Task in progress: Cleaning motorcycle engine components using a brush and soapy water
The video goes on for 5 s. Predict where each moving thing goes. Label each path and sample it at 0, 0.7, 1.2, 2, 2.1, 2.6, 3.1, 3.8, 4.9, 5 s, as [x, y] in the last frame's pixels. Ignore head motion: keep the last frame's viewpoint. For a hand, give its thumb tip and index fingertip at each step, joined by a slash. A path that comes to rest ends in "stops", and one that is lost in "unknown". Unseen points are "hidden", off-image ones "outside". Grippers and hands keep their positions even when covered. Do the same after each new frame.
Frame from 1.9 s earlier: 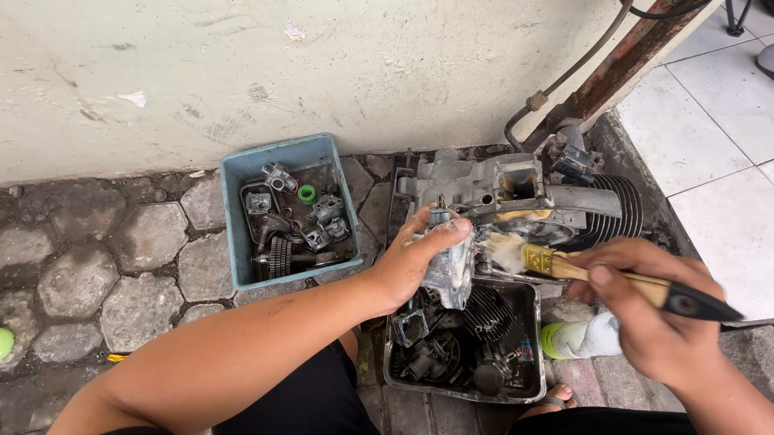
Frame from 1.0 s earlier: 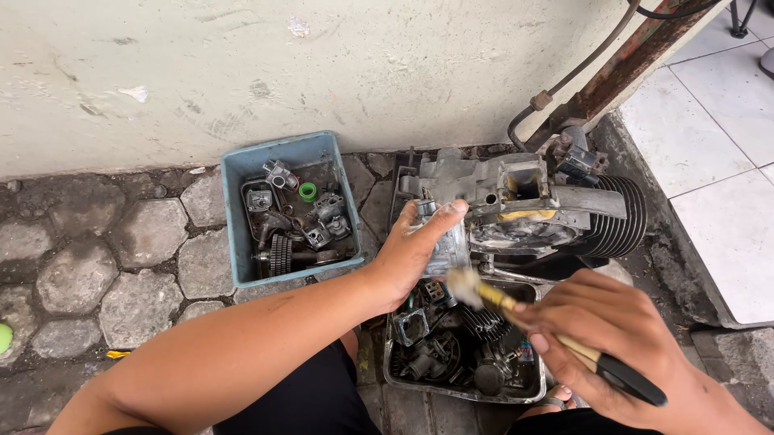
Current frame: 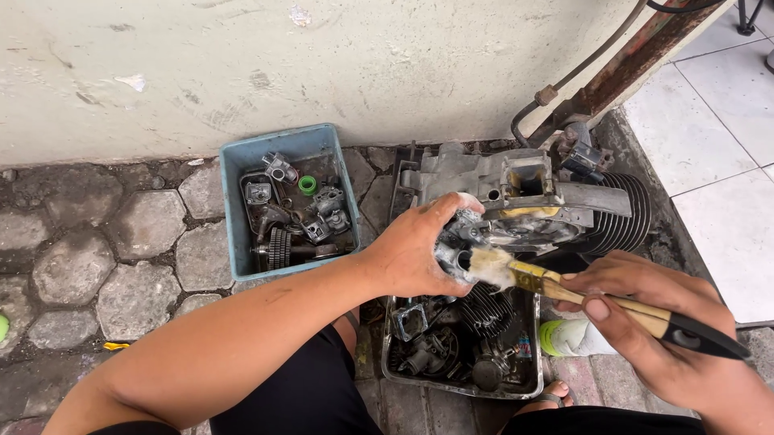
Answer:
soapy metal carburetor body: [462, 245] [463, 259] [465, 265] [469, 266] [467, 268] [468, 258] [455, 240] [468, 249] [460, 243] [461, 246]
wooden paintbrush with black handle tip: [593, 300] [580, 303] [560, 302] [561, 277] [555, 284] [560, 279] [606, 268] [607, 242] [553, 276] [539, 288]
left hand: [468, 292]/[480, 216] [463, 310]/[481, 234] [464, 311]/[483, 238] [471, 314]/[487, 241] [467, 317]/[483, 244] [488, 293]/[457, 214] [473, 272]/[461, 213] [484, 289]/[486, 222] [472, 282]/[466, 218] [470, 291]/[469, 218]
right hand: [592, 306]/[578, 290] [576, 322]/[566, 296] [547, 322]/[534, 297] [536, 291]/[521, 280] [534, 297]/[522, 282] [550, 297]/[568, 287] [601, 278]/[608, 265] [615, 234]/[609, 234] [545, 295]/[539, 277] [528, 300]/[523, 294]

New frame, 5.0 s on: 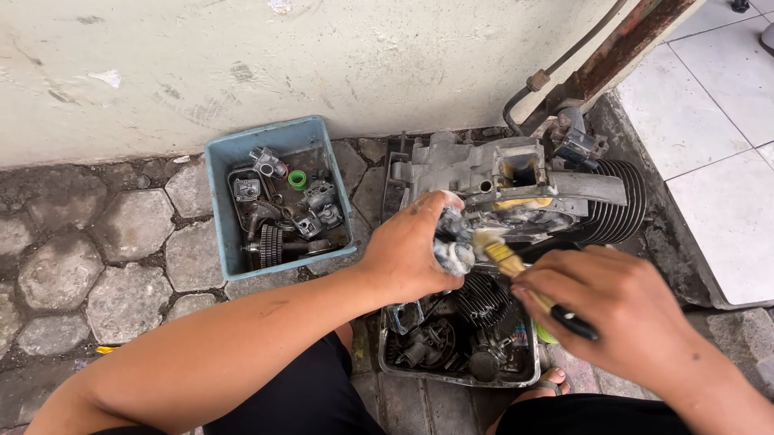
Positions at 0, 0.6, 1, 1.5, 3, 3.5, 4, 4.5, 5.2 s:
soapy metal carburetor body: [452, 242] [457, 247] [459, 242] [460, 238] [463, 249] [462, 252] [459, 248] [463, 261] [463, 268]
wooden paintbrush with black handle tip: [532, 284] [578, 273] [571, 247] [616, 276] [555, 262] [619, 251] [622, 271] [600, 292] [575, 289]
left hand: [462, 287]/[459, 212] [461, 297]/[471, 224] [478, 284]/[476, 216] [477, 279]/[472, 208] [477, 307]/[483, 223] [473, 295]/[481, 223] [475, 289]/[479, 220] [469, 306]/[488, 225] [466, 312]/[489, 229]
right hand: [521, 298]/[516, 291] [574, 285]/[588, 281] [584, 243]/[595, 250] [620, 300]/[629, 267] [590, 218]/[562, 247] [658, 246]/[636, 241] [632, 285]/[642, 264] [600, 297]/[589, 290] [575, 295]/[563, 286]

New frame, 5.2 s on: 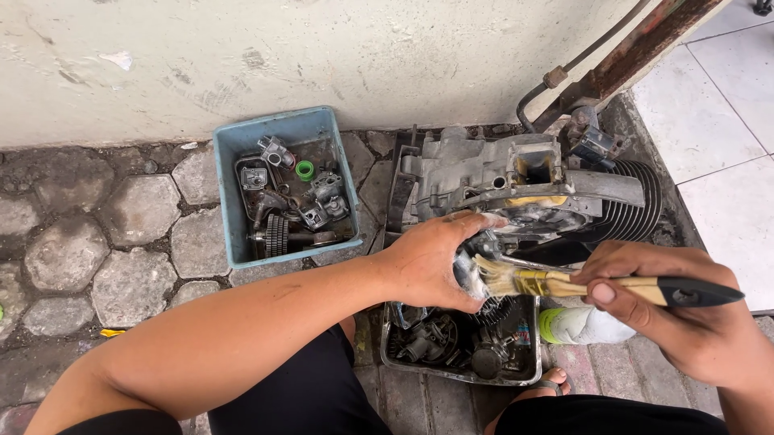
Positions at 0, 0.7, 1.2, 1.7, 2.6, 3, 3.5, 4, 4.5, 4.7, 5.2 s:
soapy metal carburetor body: [476, 262] [477, 262] [469, 258] [477, 275] [470, 251] [475, 244] [466, 234] [458, 229] stops
wooden paintbrush with black handle tip: [595, 286] [621, 272] [597, 288] [583, 293] [618, 278] [638, 303] [622, 295] [620, 277] [615, 298] [613, 303] [608, 284]
left hand: [479, 307]/[505, 224] [477, 301]/[501, 222] [489, 294]/[467, 229] [489, 317]/[465, 222] [470, 299]/[492, 233] [482, 293]/[497, 217] [482, 228]/[459, 183] [474, 207]/[474, 184] [473, 210]/[473, 189] [472, 203]/[469, 184] [477, 210]/[470, 181]
right hand: [596, 293]/[583, 284] [638, 278]/[628, 262] [591, 302]/[582, 284] [572, 305]/[565, 286] [620, 282]/[605, 276] [639, 300]/[628, 289] [655, 306]/[639, 286] [633, 280]/[623, 267] [619, 305]/[613, 285] [614, 305]/[600, 293] [602, 286]/[589, 284]

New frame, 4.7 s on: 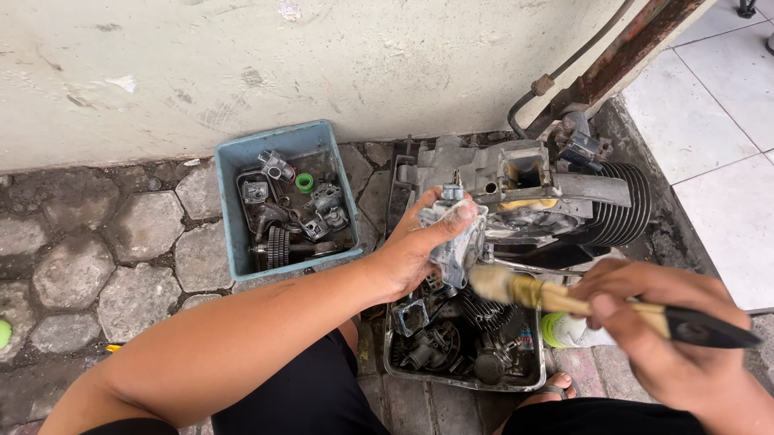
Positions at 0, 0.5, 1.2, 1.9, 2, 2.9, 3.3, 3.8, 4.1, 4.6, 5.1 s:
wooden paintbrush with black handle tip: [597, 306] [592, 288] [594, 302] [613, 274] [594, 262] [608, 279] [579, 278] [556, 309] [533, 315] [591, 272] [621, 279]
left hand: [464, 214]/[462, 196] [469, 220]/[463, 193] [467, 219]/[451, 185] [466, 218]/[470, 200] [466, 221]/[472, 203] [468, 224]/[451, 190] [471, 217]/[450, 190] [467, 208]/[436, 182] [467, 207]/[426, 181] [464, 213]/[443, 182] [483, 272]/[475, 194]
right hand: [598, 307]/[586, 297] [586, 290]/[574, 288] [595, 310]/[583, 299] [641, 278]/[617, 263] [597, 262]/[577, 253] [619, 283]/[605, 284] [585, 298]/[574, 285] [551, 329]/[541, 304] [521, 328]/[523, 329] [597, 277]/[583, 266] [648, 286]/[630, 273]

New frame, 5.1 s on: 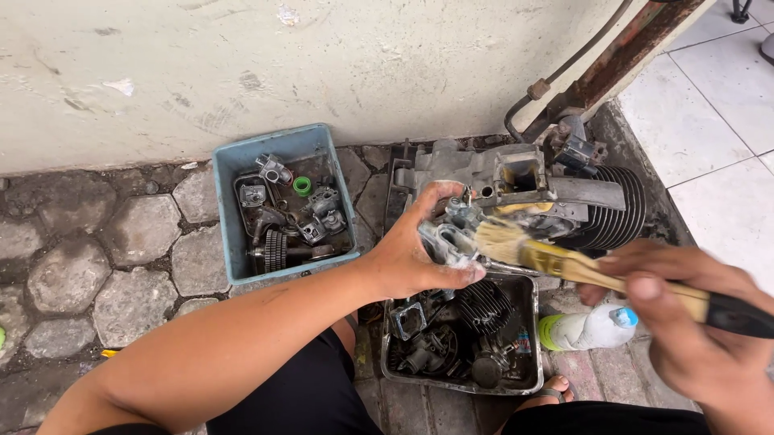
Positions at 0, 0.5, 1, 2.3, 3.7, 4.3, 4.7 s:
soapy metal carburetor body: [452, 238] [451, 240] [457, 249] [464, 275] [464, 258] [450, 246] [440, 236]
wooden paintbrush with black handle tip: [611, 279] [588, 292] [636, 267] [526, 330] [614, 263] [619, 259] [583, 275]
left hand: [475, 273]/[467, 196] [469, 281]/[475, 206] [463, 300]/[476, 215] [438, 299]/[490, 243] [467, 310]/[474, 205] [466, 276]/[473, 208] [457, 243]/[465, 199]
right hand: [637, 287]/[619, 274] [592, 317]/[580, 294] [667, 276]/[642, 269] [506, 333]/[506, 330] [628, 261]/[605, 262] [646, 273]/[610, 244] [592, 290]/[580, 277]

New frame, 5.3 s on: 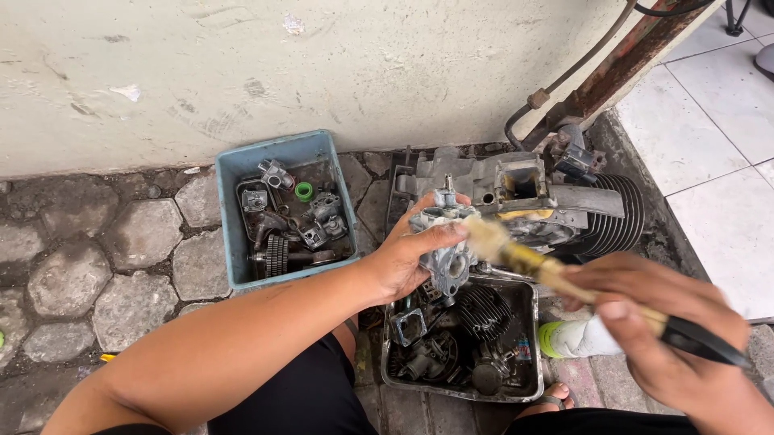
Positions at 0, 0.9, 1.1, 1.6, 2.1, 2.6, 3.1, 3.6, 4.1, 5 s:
soapy metal carburetor body: [445, 243] [449, 240] [450, 242] [453, 245] [457, 245] [482, 279] [488, 269] [486, 264] [486, 263] [473, 267]
wooden paintbrush with black handle tip: [589, 291] [588, 281] [575, 286] [576, 277] [617, 266] [608, 234] [551, 265] [565, 242] [546, 251] [582, 319]
left hand: [462, 236]/[466, 206] [466, 229]/[470, 205] [467, 233]/[471, 206] [471, 238]/[473, 211] [473, 280]/[455, 213] [468, 324]/[477, 257] [485, 303]/[483, 230] [483, 310]/[490, 227] [490, 303]/[480, 241] [470, 310]/[479, 247]
right hand: [602, 310]/[580, 286] [582, 289]/[567, 270] [575, 293]/[558, 283] [578, 281]/[559, 275] [632, 275]/[608, 267] [617, 269]/[586, 229] [539, 284]/[538, 281] [531, 268]/[544, 261] [515, 277]/[530, 270] [583, 330]/[552, 299]

